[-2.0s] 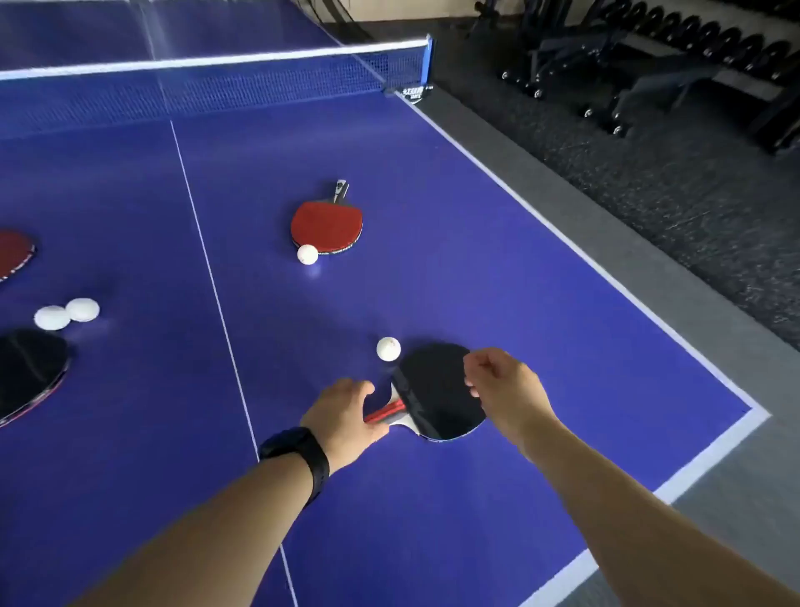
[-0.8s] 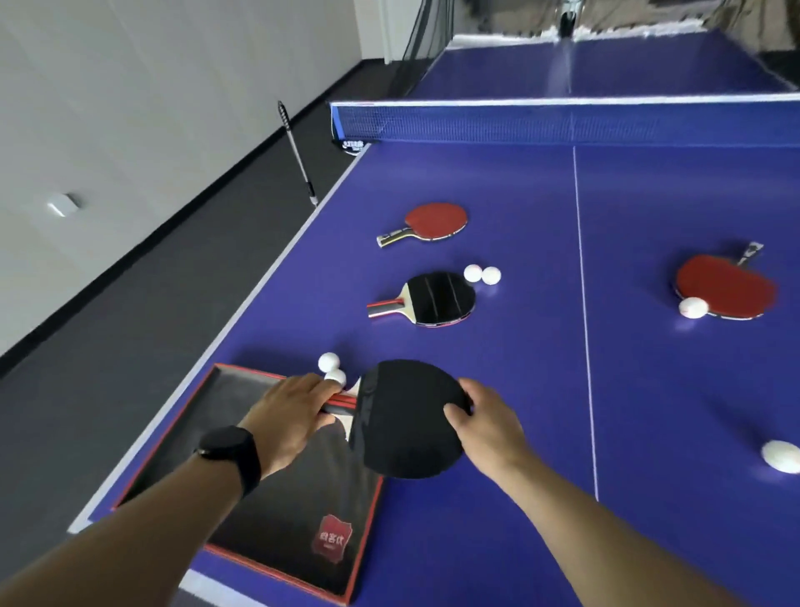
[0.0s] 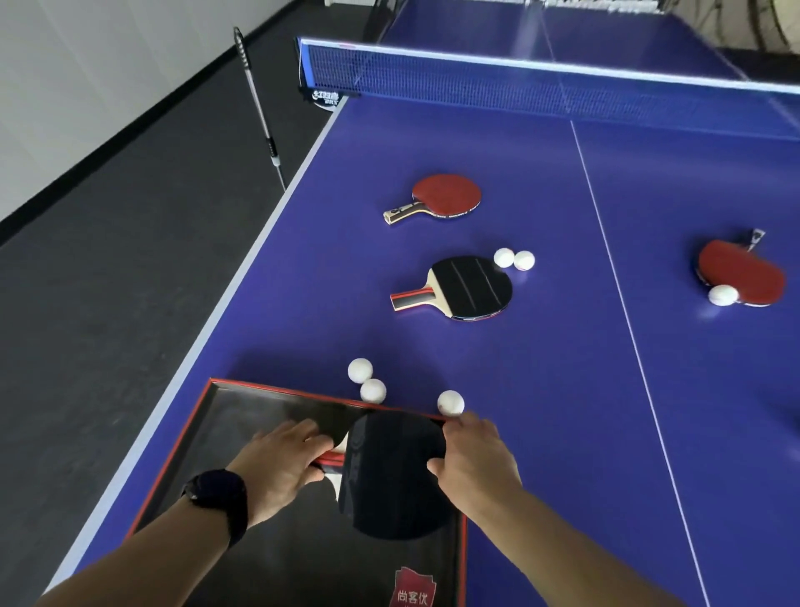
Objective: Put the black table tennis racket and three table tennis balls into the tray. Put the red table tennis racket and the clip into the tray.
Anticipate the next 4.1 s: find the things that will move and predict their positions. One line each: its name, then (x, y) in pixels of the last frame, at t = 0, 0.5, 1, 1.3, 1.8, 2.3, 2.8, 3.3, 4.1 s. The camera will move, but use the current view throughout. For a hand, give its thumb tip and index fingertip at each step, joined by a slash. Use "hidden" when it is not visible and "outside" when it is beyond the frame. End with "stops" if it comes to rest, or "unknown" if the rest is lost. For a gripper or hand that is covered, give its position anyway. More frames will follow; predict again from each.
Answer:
plain black table tennis racket: (390, 473) (397, 482) (389, 494) stops
white table tennis ball: (360, 370) (360, 370) (370, 360) (368, 347) (294, 399) (302, 398) (287, 423) hidden hidden
white table tennis ball: (372, 392) (372, 392) (376, 378) (378, 371) (307, 430) (322, 430) (313, 427) stops
white table tennis ball: (450, 403) (450, 403) (408, 411) (381, 416) (333, 425) (339, 429) stops
left hand: (328, 465)/(333, 446) (339, 464)/(334, 456) (402, 389)/(388, 366) (398, 376)/(376, 370) (325, 438)/(322, 419) (326, 415)/(328, 387) (296, 430)/(290, 412) (484, 306)/(475, 276) (781, 297)/(763, 284)
right hand: (429, 450)/(444, 429) (444, 457)/(448, 433) (434, 387)/(435, 375) (430, 377)/(430, 382) (336, 434)/(327, 413) (349, 444)/(335, 404) (382, 433)/(375, 394) (614, 353)/(605, 311) outside

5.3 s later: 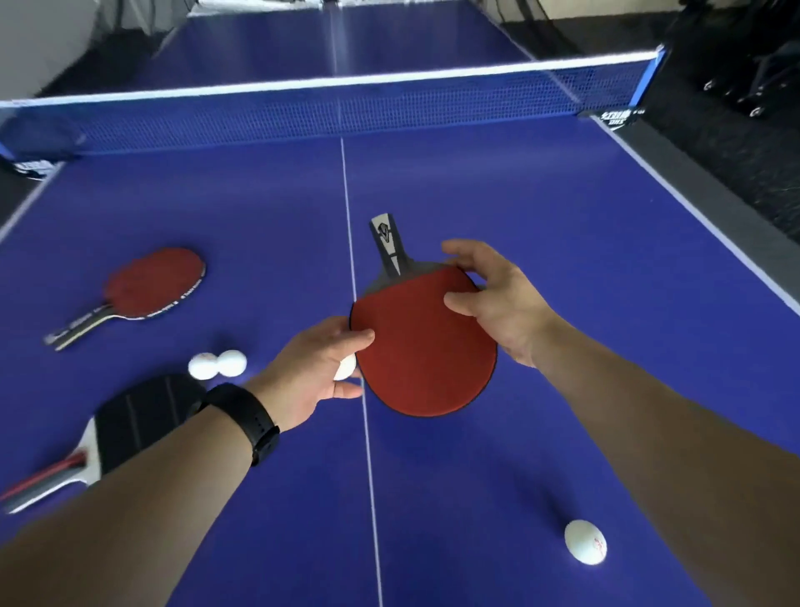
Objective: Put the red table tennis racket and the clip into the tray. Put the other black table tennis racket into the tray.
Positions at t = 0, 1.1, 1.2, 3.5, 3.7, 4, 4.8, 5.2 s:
red table tennis racket with grey handle: (420, 333) outside outside outside stops
white table tennis ball: (344, 365) outside outside hidden hidden outside outside outside
white table tennis ball: (585, 542) hidden hidden hidden (289, 600) outside outside outside
left hand: (373, 333)/(379, 334) outside outside unknown
right hand: (449, 298)/(443, 246) outside outside (514, 500)/(524, 506) outside outside outside outside

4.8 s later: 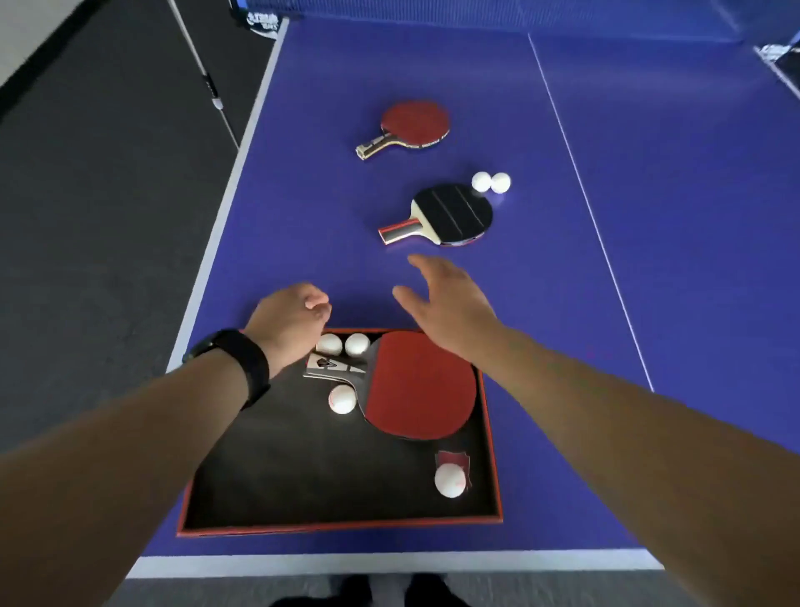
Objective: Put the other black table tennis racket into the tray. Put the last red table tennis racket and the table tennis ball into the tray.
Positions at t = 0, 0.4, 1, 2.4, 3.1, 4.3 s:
black table tennis racket with streaks: (448, 214) (448, 214) (448, 214) (455, 288) (429, 396) hidden
left hand: (318, 304)/(323, 307) (331, 265)/(341, 255) (324, 211)/(338, 188) (370, 252)/(363, 247) (332, 371)/(340, 357) (410, 153)/(427, 121)
right hand: (398, 288)/(411, 256) (415, 265)/(437, 250) (389, 280)/(431, 270) (410, 270)/(418, 282) (385, 410)/(402, 431) (475, 169)/(520, 163)

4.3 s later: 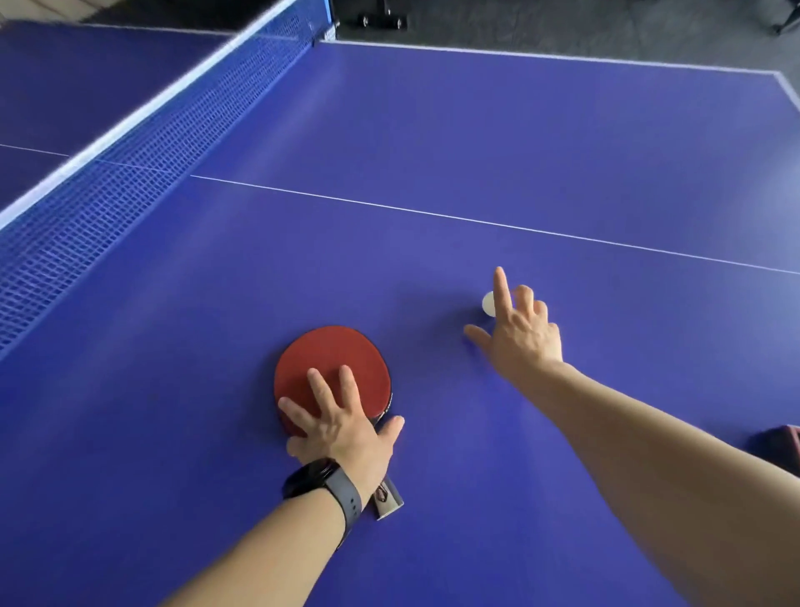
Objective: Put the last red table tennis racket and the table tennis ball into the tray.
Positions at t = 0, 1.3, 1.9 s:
red table tennis racket with wood-edged handle: (334, 386) outside outside
white table tennis ball: (491, 304) outside hidden
left hand: (399, 412)/(341, 363) outside outside
right hand: (468, 326)/(502, 270) outside outside

